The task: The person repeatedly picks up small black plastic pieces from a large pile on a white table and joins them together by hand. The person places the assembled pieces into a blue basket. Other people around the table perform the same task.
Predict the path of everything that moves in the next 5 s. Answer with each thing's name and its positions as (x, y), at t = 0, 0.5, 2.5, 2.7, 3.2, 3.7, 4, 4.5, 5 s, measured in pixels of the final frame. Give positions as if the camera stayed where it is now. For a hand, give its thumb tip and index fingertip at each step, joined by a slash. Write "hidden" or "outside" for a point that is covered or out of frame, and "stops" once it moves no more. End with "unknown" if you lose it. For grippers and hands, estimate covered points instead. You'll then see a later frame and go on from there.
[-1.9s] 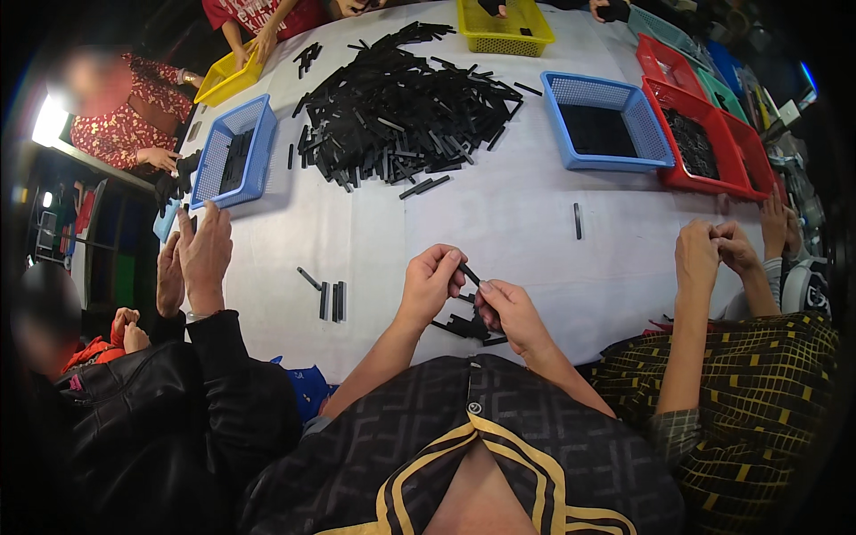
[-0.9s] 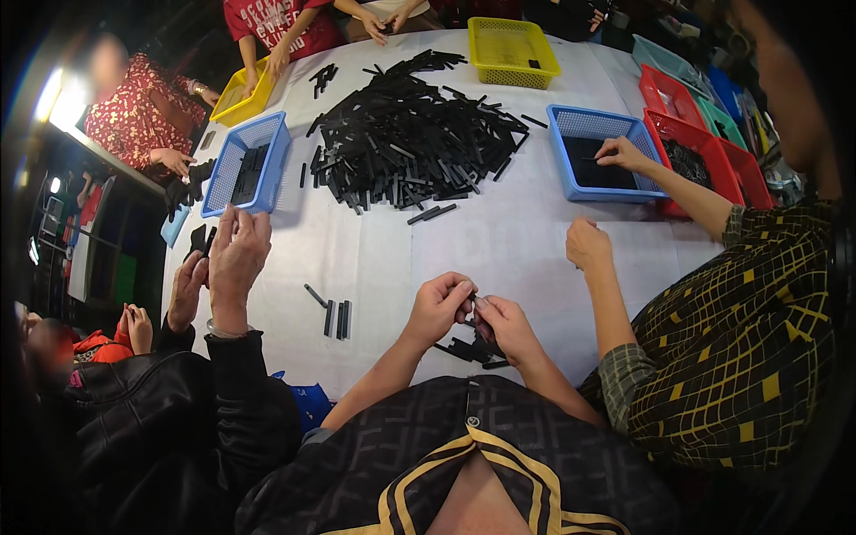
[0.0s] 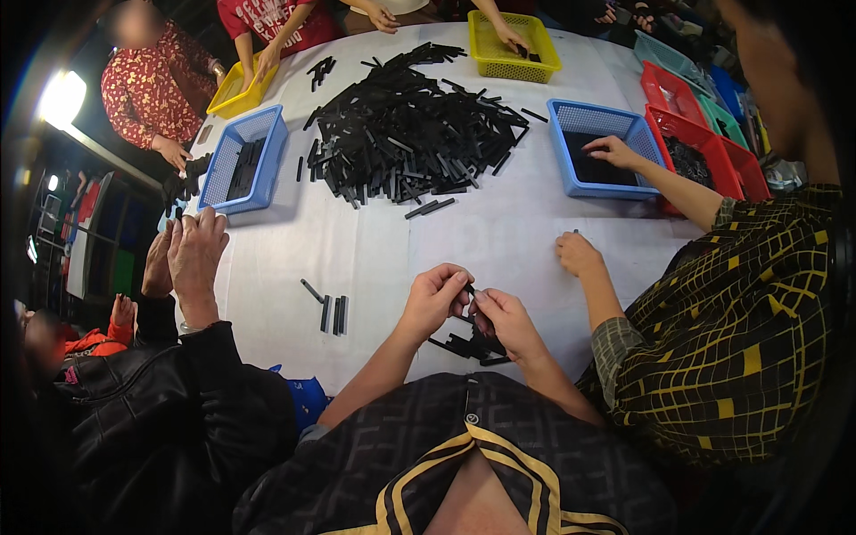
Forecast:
black plastic strip: (471, 290) (471, 287) (490, 328) stops
black plastic strip: (421, 209) (421, 209) (421, 209) (431, 212) (495, 260) (496, 286) (502, 286) (498, 285) (492, 285)
left hand: (462, 273)/(471, 280) (447, 263)/(457, 270) (411, 223)/(405, 216) (425, 229)/(421, 228) (482, 281)/(483, 290) (487, 300)/(483, 296) (487, 303)/(483, 298) (485, 292)/(480, 284) (483, 258)/(495, 281)
right hand: (479, 293)/(473, 311) (498, 286)/(475, 308) (492, 295)/(497, 297) (489, 292)/(489, 293) (485, 265)/(478, 273) (506, 268)/(497, 275) (520, 263)/(508, 271) (523, 277)/(513, 283) (504, 295)/(498, 302)

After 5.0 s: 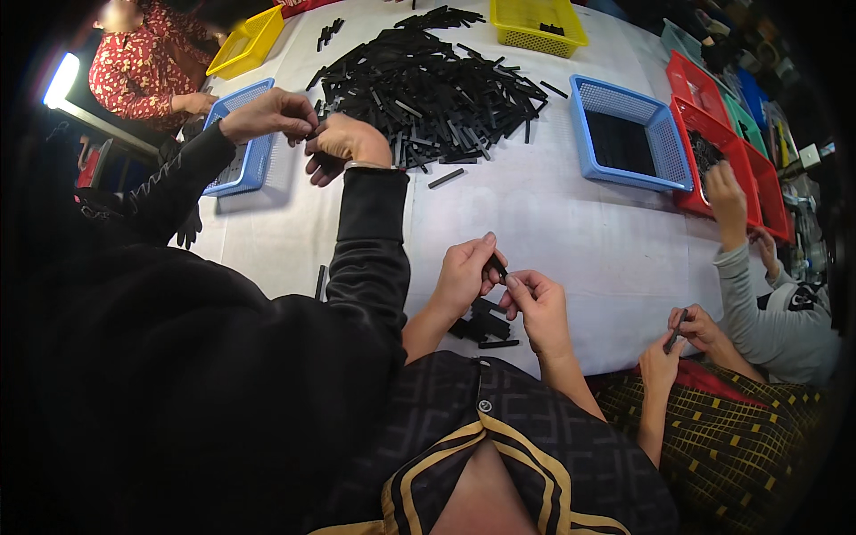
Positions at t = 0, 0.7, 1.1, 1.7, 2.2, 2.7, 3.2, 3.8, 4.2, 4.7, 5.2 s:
black plastic strip: (498, 266) (527, 315) (545, 348) (577, 362) (568, 372) (558, 370) (526, 351) (528, 366) stops
black plastic strip: (447, 178) (447, 178) (447, 178) (447, 178) (447, 178) (447, 178) (447, 178) (437, 188) (522, 248) (537, 294) (503, 307)
left hand: (490, 237)/(500, 262) (446, 122)/(450, 126) (533, 258)/(536, 295) (569, 289)/(577, 323) (564, 312)/(563, 324) (547, 308)/(550, 321) (513, 311)/(512, 314) (429, 202)/(418, 189) (502, 263)/(499, 267) (520, 310)/(514, 326) (483, 287)/(482, 307)
right hand: (509, 278)/(503, 284) (538, 296)/(524, 307) (550, 333)/(531, 351) (574, 342)/(566, 368) (572, 339)/(545, 363) (537, 358)/(525, 346) (522, 335)/(527, 343) (539, 334)/(542, 327) (523, 288)/(515, 280) (547, 279)/(533, 284) (528, 308)/(523, 318)

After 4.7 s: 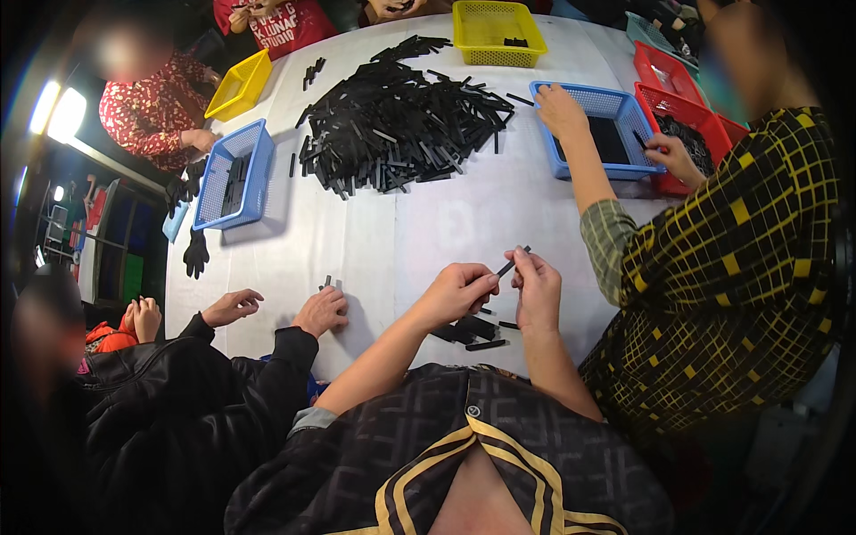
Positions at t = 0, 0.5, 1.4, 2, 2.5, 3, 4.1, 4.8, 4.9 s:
black plastic strip: (511, 263) (483, 278) (515, 284) (496, 299) (493, 312) (489, 312) (482, 298) (484, 293) (484, 292)
left hand: (496, 277)/(495, 294) (464, 261)/(466, 281) (499, 254)/(502, 281) (481, 262)/(490, 288) (485, 267)/(496, 293) (481, 269)/(492, 294) (474, 261)/(484, 287) (483, 270)/(490, 294) (478, 267)/(493, 292)
right hand: (519, 251)/(508, 258) (505, 276)/(503, 287) (516, 308)/(514, 306) (507, 321)/(500, 313) (502, 333)/(498, 324) (501, 333)/(499, 324) (493, 315)/(484, 323) (491, 318)/(496, 324) (491, 318)/(498, 323)

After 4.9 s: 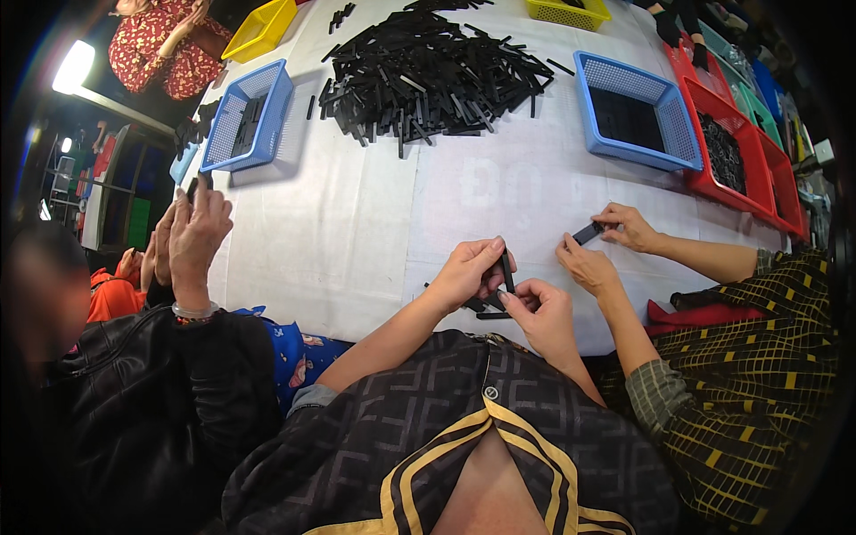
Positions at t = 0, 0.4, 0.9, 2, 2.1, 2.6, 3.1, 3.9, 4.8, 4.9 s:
black plastic strip: (507, 272) (511, 268) (504, 272) (512, 299) (515, 291) (514, 287) (519, 292) (521, 265) (526, 257) (528, 253)
left hand: (500, 238)/(511, 267) (499, 239)/(511, 263) (510, 258)/(505, 272) (511, 274)/(512, 292) (519, 292)/(515, 297) (518, 264)/(513, 285) (516, 266)/(511, 285) (511, 272)/(507, 290) (512, 266)/(509, 287) (512, 264)/(510, 286)
right hand: (506, 296)/(512, 302) (507, 295)/(521, 298) (503, 302)/(510, 305) (507, 328)/(512, 328) (509, 327)/(513, 326) (510, 315)/(514, 321) (521, 288)/(519, 298) (521, 259)/(518, 268) (574, 236)/(564, 246) (566, 239)/(556, 248)

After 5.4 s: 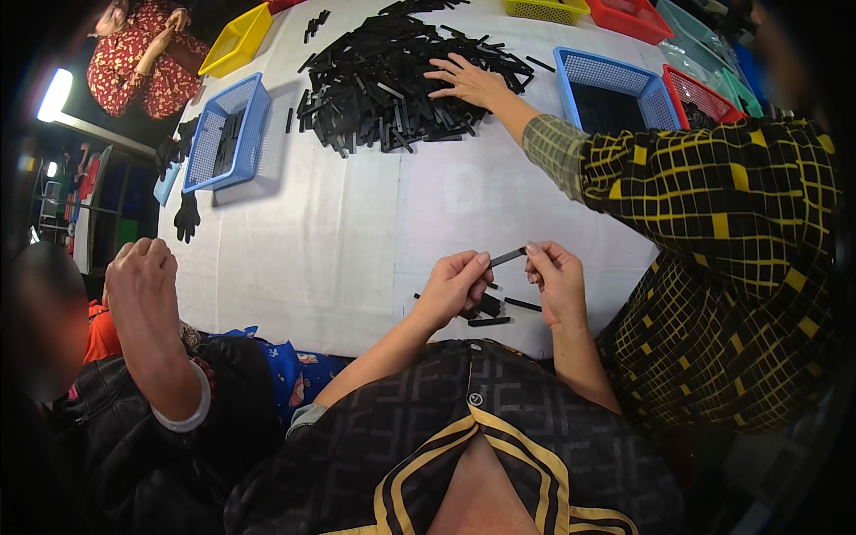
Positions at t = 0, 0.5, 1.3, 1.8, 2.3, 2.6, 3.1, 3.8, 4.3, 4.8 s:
black plastic strip: (507, 257) (500, 261) (495, 259) (480, 266) (477, 270) (477, 271) (480, 265) (488, 267) (506, 272) (506, 273)
left hand: (485, 255)/(489, 279) (471, 237)/(482, 265) (469, 240)/(479, 246) (479, 251)/(480, 245) (481, 247)/(483, 248) (484, 248)/(482, 251) (476, 230)/(480, 250) (471, 238)/(476, 259) (486, 260)/(490, 274) (485, 260)/(490, 276)
right hand: (530, 246)/(526, 254) (528, 266)/(527, 266) (512, 276)/(513, 264) (493, 285)/(480, 291) (487, 290)/(474, 296) (480, 295)/(469, 303) (489, 286)/(479, 295) (512, 274)/(495, 288) (533, 264)/(514, 273) (533, 265)/(515, 273)

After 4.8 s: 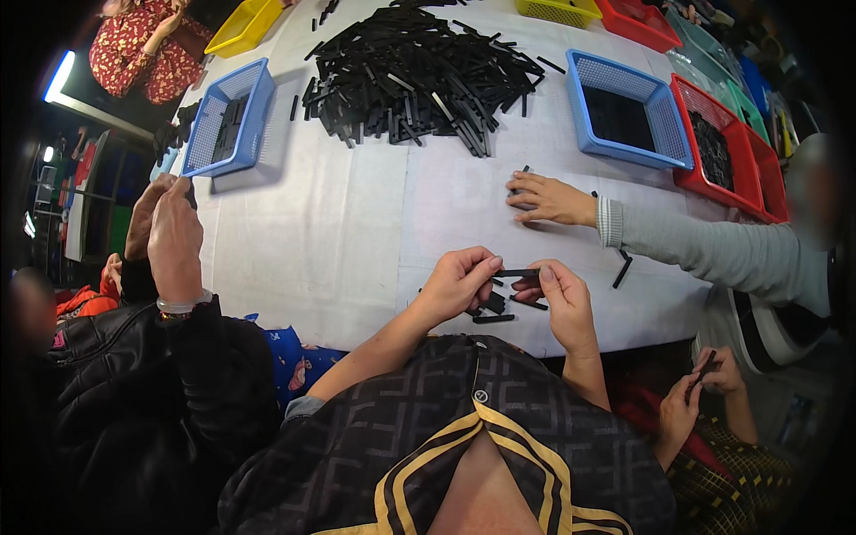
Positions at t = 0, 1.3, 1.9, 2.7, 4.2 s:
black plastic strip: (518, 273) (262, 179) (271, 175) hidden hidden
left hand: (497, 259)/(500, 275) (275, 195)/(273, 192) (301, 215)/(296, 212) (392, 234)/(385, 227) (471, 244)/(464, 249)
right hand: (546, 266)/(526, 273) (530, 254)/(526, 258) (532, 257)/(527, 261) (494, 172)/(504, 166) (479, 250)/(484, 269)

